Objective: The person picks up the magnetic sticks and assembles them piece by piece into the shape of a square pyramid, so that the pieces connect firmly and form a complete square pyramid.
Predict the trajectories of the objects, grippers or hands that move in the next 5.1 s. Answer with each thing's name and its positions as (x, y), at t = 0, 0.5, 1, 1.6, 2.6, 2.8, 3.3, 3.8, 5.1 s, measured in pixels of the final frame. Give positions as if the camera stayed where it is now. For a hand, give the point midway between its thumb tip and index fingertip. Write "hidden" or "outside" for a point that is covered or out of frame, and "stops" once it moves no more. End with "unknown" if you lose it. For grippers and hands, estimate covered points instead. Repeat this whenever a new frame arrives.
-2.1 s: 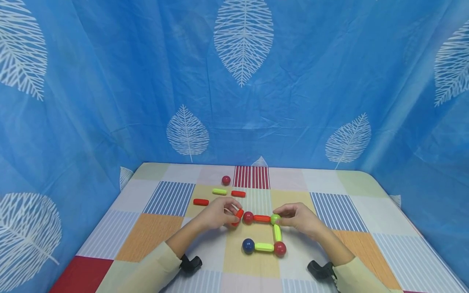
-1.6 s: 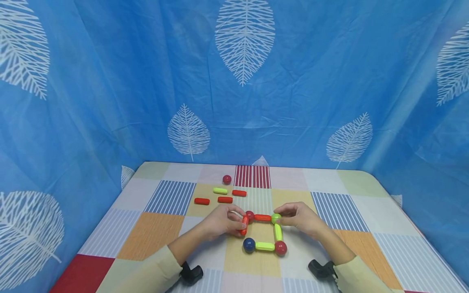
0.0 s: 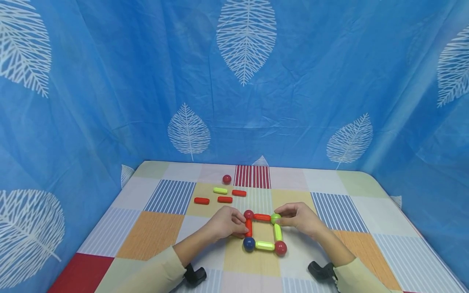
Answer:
red magnetic stick: (202, 200) (202, 200) (202, 200) (204, 200) (210, 202) (219, 204) (235, 214) (250, 225) (254, 231)
left hand: (249, 229) (229, 210) (208, 196) (206, 203) (215, 205) (223, 206) (238, 216) (253, 227) (253, 212)
right hand: (277, 220) (276, 219) (276, 219) (278, 216) (278, 215) (278, 215) (278, 215) (278, 215) (282, 239)

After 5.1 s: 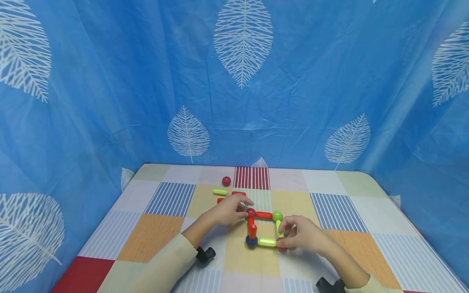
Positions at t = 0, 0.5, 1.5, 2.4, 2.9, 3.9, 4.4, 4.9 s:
red magnetic stick: (253, 232) (261, 234) stops
red magnetic stick: (220, 201) (220, 201) (220, 201) (220, 201) (227, 201) (229, 201) (237, 205) (242, 211)
left hand: (252, 212) (246, 221) (242, 219) (227, 200) (230, 203) (233, 205) (240, 207) (245, 211)
right hand: (281, 240) (282, 230) (281, 224) stops

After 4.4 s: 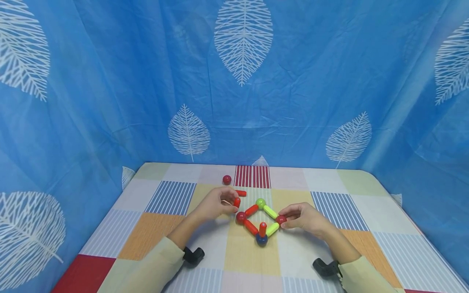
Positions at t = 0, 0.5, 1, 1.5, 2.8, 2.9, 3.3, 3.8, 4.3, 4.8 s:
red magnetic stick: (251, 227) (251, 227) (251, 227) (258, 233) (269, 230) stops
red magnetic stick: (262, 230) (262, 230) (262, 230) (274, 229) (280, 214) stops
red magnetic stick: (237, 203) (242, 209) (241, 210) (246, 217) (261, 231) stops
left hand: (240, 206) (245, 209) (245, 218) (245, 215) (244, 219) (244, 218) (234, 201) (228, 192) stops

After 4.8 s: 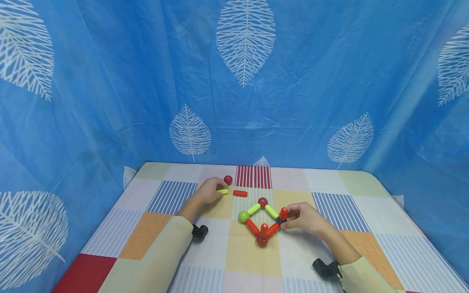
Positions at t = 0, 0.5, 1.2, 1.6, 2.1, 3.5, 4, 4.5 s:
red magnetic stick: (273, 230) (273, 230) (273, 230) (273, 230) (273, 230) (275, 227) (279, 221) (277, 215)
red magnetic stick: (284, 214) (284, 214) (284, 214) (284, 214) (284, 214) (284, 210) (283, 205) (274, 196)
red magnetic stick: (264, 231) (264, 231) (264, 231) (264, 231) (264, 231) (269, 229) (278, 229) (283, 220)
yellow-green magnetic stick: (223, 191) (223, 193) (230, 195) (237, 199) (242, 203) (245, 211) (248, 217) (254, 221)
left hand: (226, 193) (228, 194) (234, 198) (240, 200) (244, 204) (247, 218) (252, 205) (250, 205)
right hand: (282, 224) (282, 224) (282, 223) (282, 224) (283, 224) (283, 219) (286, 235) (284, 231)

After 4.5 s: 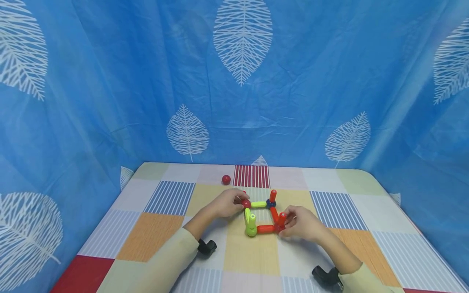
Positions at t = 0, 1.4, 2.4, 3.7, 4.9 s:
red magnetic stick: (273, 196) (263, 192) stops
red magnetic stick: (281, 220) (283, 208) stops
yellow-green magnetic stick: (252, 221) (263, 224) stops
red magnetic stick: (240, 194) (240, 194) (239, 192) (239, 193) (243, 203)
left hand: (248, 205) (244, 206) (243, 194) (243, 196) (246, 207)
right hand: (283, 231) (283, 218) stops

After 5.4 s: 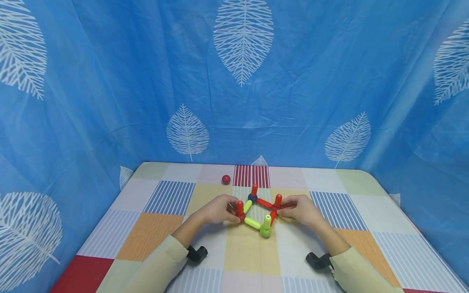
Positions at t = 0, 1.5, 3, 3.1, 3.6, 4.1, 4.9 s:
red magnetic stick: (265, 203) (254, 203) stops
red magnetic stick: (254, 190) (243, 195) (244, 194) (244, 194) (244, 194) (246, 194) (249, 201)
red magnetic stick: (278, 201) (268, 196) (269, 196) (269, 196) (269, 196) (268, 196) (263, 201)
yellow-green magnetic stick: (267, 222) (271, 219) (266, 214) stops
red magnetic stick: (240, 208) (241, 219) (245, 214) stops
left hand: (242, 219) (244, 229) (249, 213) (250, 213) (250, 208) (249, 196) (252, 203)
right hand: (280, 211) (272, 230) (267, 216) (266, 215) (267, 211) (268, 200) (264, 204)

